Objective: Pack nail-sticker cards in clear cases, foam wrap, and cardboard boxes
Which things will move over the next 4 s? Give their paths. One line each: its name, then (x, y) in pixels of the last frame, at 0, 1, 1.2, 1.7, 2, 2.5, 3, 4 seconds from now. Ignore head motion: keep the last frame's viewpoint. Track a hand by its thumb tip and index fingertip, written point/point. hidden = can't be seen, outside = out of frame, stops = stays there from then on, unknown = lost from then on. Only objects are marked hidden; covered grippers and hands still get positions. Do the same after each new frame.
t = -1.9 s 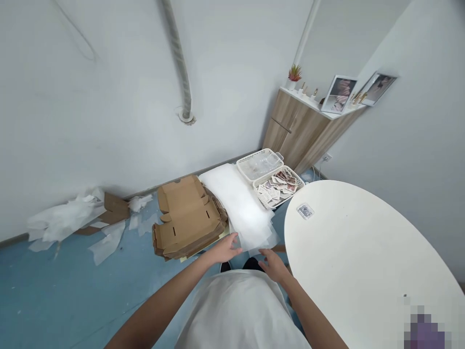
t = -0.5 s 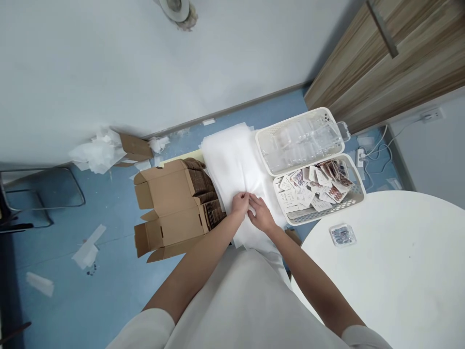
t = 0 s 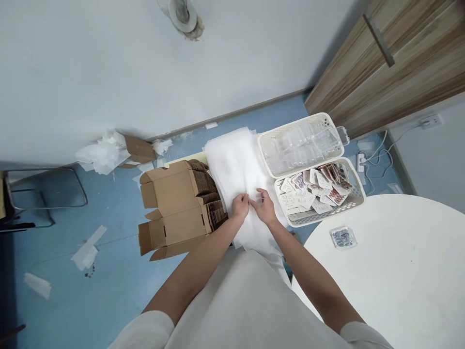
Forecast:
white foam wrap sheet: (240, 188) (251, 231) (263, 244) (339, 322) (377, 339) (376, 327) (384, 343) (368, 314)
left hand: (247, 195)/(250, 199) (261, 234)/(251, 215) (276, 254)/(259, 225) (328, 292)/(313, 249) (371, 325)/(369, 281) (324, 310)/(341, 296) (323, 310)/(344, 298) (326, 303)/(340, 290)
right hand: (253, 201)/(257, 189) (299, 282)/(294, 253) (316, 316)/(314, 283) outside outside outside/(385, 336) outside (335, 329)/(352, 320)

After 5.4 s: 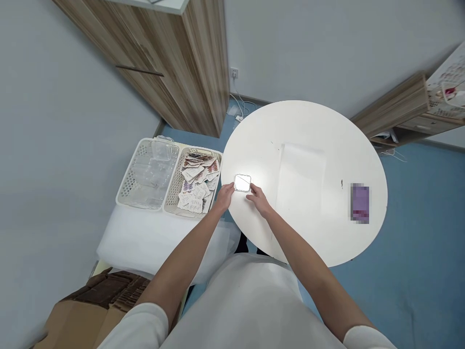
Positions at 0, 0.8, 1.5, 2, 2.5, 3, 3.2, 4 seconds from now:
clear case with nail-sticker cards: (242, 183) (285, 208) (301, 216) (301, 219) stops
left hand: (233, 188)/(235, 183) (274, 211)/(276, 207) (293, 229)/(291, 216) (284, 241)/(285, 232) (282, 230)/(282, 231) (277, 215)/(276, 218) (276, 215)/(276, 214) (296, 231)/(302, 221)
right hand: (248, 196)/(249, 184) (293, 228)/(293, 209) (308, 236)/(307, 220) (309, 236)/(305, 238) (322, 241)/(315, 239) (319, 223)/(317, 230) (316, 224)/(313, 227) (302, 231)/(301, 222)

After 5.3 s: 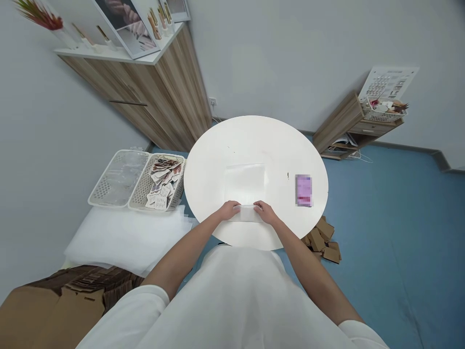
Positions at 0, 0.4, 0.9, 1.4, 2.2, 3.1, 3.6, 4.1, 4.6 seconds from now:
white foam wrap sheet: (245, 193) (244, 193) (245, 192) (246, 196) (247, 204) (245, 202) (245, 206) stops
left hand: (239, 210)/(241, 209) (234, 207)/(233, 209) (239, 218)/(244, 209) (243, 222)/(245, 213) (241, 222)/(239, 221) (236, 219)/(234, 207) (239, 230)/(242, 221) (241, 228)/(243, 228) (230, 215)/(227, 219)
right hand: (256, 208)/(253, 206) (258, 204)/(255, 204) (253, 217)/(251, 212) (253, 223)/(251, 215) (253, 219)/(252, 219) (252, 221)/(253, 209) (252, 231)/(251, 222) (251, 229)/(251, 226) (257, 215)/(257, 214)

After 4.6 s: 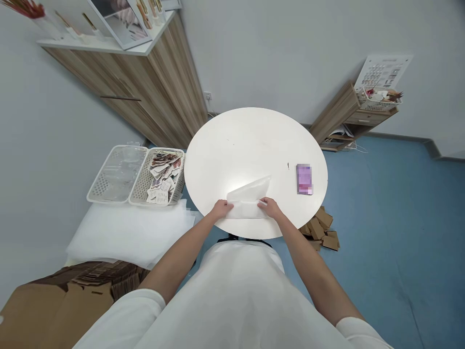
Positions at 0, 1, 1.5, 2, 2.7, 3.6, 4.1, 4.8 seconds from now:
white foam wrap sheet: (247, 201) (249, 199) (252, 176) (250, 198) (248, 191) stops
left hand: (233, 206)/(230, 210) (243, 218)/(246, 207) (244, 186)/(251, 177) (244, 218)/(247, 208) (243, 200)/(247, 190) (237, 191)/(236, 196) (233, 187)/(226, 190) (249, 205)/(251, 189)
right hand: (260, 205)/(260, 204) (256, 218)/(253, 209) (260, 186)/(254, 180) (254, 214)/(255, 203) (254, 201)/(252, 189) (253, 191)/(253, 194) (262, 189)/(259, 189) (257, 187)/(262, 183)

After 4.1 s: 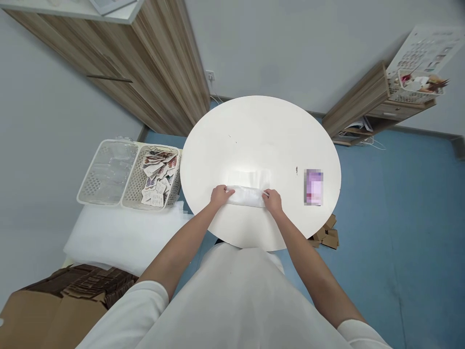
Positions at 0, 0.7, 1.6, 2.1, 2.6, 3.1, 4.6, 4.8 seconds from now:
white foam wrap sheet: (246, 195) (249, 196) (247, 197) (250, 210) (251, 211) (239, 211) (241, 205) (241, 207)
left hand: (233, 192)/(226, 196) (250, 214)/(253, 196) (247, 217)/(250, 199) (254, 235)/(260, 217) (248, 237)/(258, 223) (231, 218)/(223, 209) (237, 225)/(244, 214) (238, 225)/(244, 214)
right hand: (265, 196)/(263, 195) (260, 194)/(266, 188) (259, 202)/(261, 202) (262, 216)/(263, 216) (268, 224)/(268, 211) (252, 223)/(252, 209) (247, 219)/(248, 207) (244, 232)/(240, 211)

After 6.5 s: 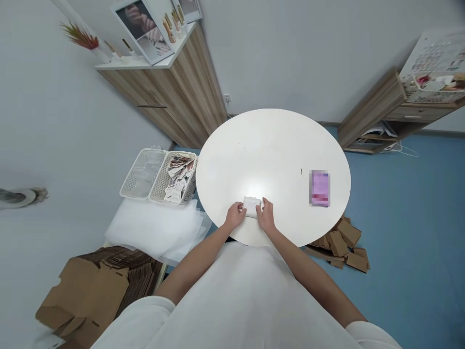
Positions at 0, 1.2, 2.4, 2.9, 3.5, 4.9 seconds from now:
white foam wrap sheet: (251, 207) (216, 184) (208, 174) stops
flat brown cardboard box blank: (84, 299) (84, 299) (84, 299) (84, 299) (84, 299) (78, 316)
left hand: (245, 210)/(244, 206) (209, 193)/(210, 190) (202, 200)/(198, 191) (194, 236)/(196, 226) (134, 299)/(132, 284) (119, 320)/(113, 311)
right hand: (258, 207)/(263, 199) (221, 193)/(223, 186) (219, 201)/(228, 184) (214, 214)/(214, 210) (148, 255)/(146, 250) (124, 271)/(119, 265)

